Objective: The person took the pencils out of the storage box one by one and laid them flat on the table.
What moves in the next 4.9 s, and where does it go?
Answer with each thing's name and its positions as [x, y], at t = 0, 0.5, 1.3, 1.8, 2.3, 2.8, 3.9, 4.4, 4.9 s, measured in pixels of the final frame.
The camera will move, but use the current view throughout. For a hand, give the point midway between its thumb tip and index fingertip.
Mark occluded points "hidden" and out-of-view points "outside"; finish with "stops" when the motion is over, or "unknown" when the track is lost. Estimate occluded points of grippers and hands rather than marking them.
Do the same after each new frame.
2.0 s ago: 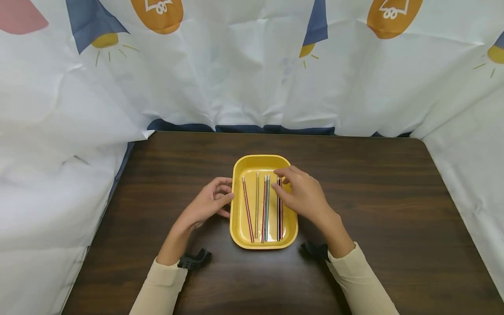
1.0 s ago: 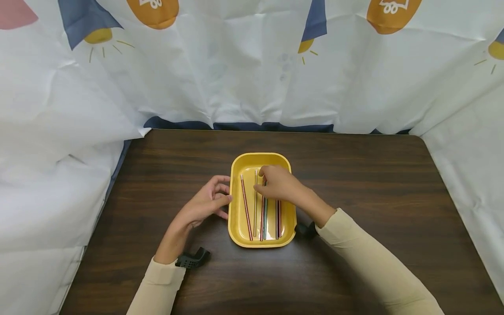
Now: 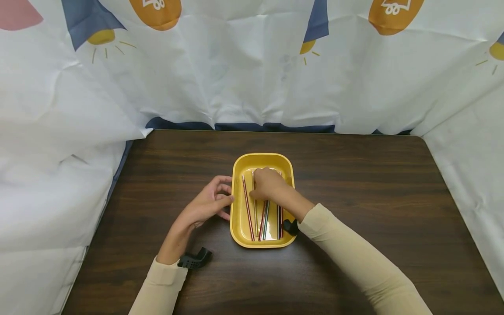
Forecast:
yellow pencil: [255, 204] [255, 203] [259, 199] [261, 192] [263, 186] [273, 180] [310, 178] [311, 182] [314, 183]
right hand: [246, 195] [246, 197] [245, 191] [245, 186] [250, 177] [263, 170] [304, 168] [306, 170] [309, 170]

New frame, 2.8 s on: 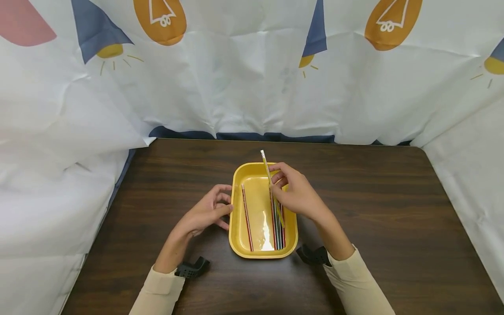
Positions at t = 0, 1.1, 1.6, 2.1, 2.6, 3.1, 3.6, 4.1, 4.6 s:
yellow pencil: [272, 190] [309, 188] [310, 192] [314, 193] [314, 198] [315, 201] [318, 204] [319, 206] [313, 208]
right hand: [262, 179] [303, 178] [305, 180] [308, 180] [308, 186] [309, 189] [313, 191] stops

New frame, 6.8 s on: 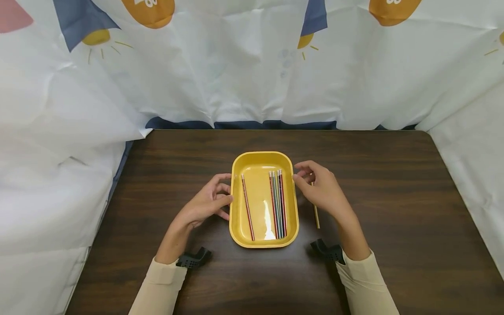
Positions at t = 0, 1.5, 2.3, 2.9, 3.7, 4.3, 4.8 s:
red striped pencil: [273, 206] [273, 206] [268, 206] [266, 206] [266, 206] [264, 199] [272, 193]
right hand: [288, 173] [257, 183] [256, 190] [252, 185] [250, 191] [248, 185] [256, 175]

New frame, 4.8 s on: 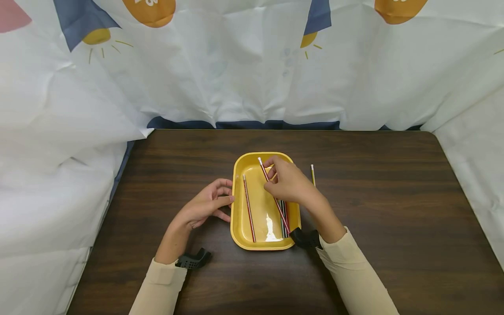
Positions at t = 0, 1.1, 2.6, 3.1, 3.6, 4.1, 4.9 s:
red striped pencil: [274, 195] [300, 194] [325, 190] [324, 189] [325, 189] [330, 191] [329, 194]
right hand: [257, 177] [291, 174] [318, 171] [317, 170] [318, 170] [324, 172] [322, 175]

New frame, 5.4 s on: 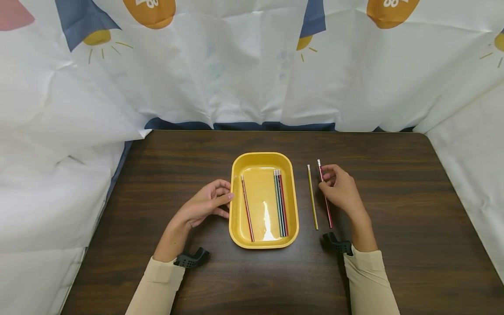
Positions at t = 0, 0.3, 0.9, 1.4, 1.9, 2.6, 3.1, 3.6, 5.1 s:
red striped pencil: [325, 194] [323, 195] [323, 195] [322, 195] [315, 195] stops
right hand: [316, 177] [315, 178] [315, 179] [316, 178] [319, 176] [319, 175] [313, 172] [305, 171] [255, 163]

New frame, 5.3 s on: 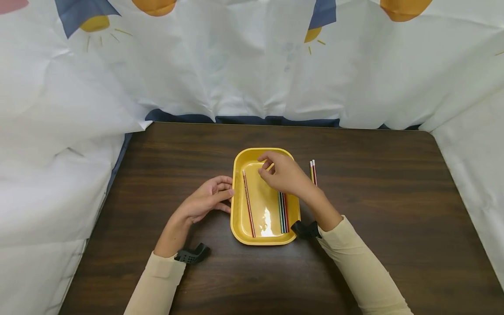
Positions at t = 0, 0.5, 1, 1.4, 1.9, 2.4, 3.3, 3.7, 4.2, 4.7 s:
red pencil with white lettering: [249, 204] [249, 204] [249, 204] [248, 204] [256, 201] [256, 196] [276, 189] [285, 182] [303, 179] [315, 178]
right hand: [250, 166] [242, 173] [239, 183] [237, 191] [241, 189] [241, 184] [262, 168] [274, 166] [297, 163] [307, 161]

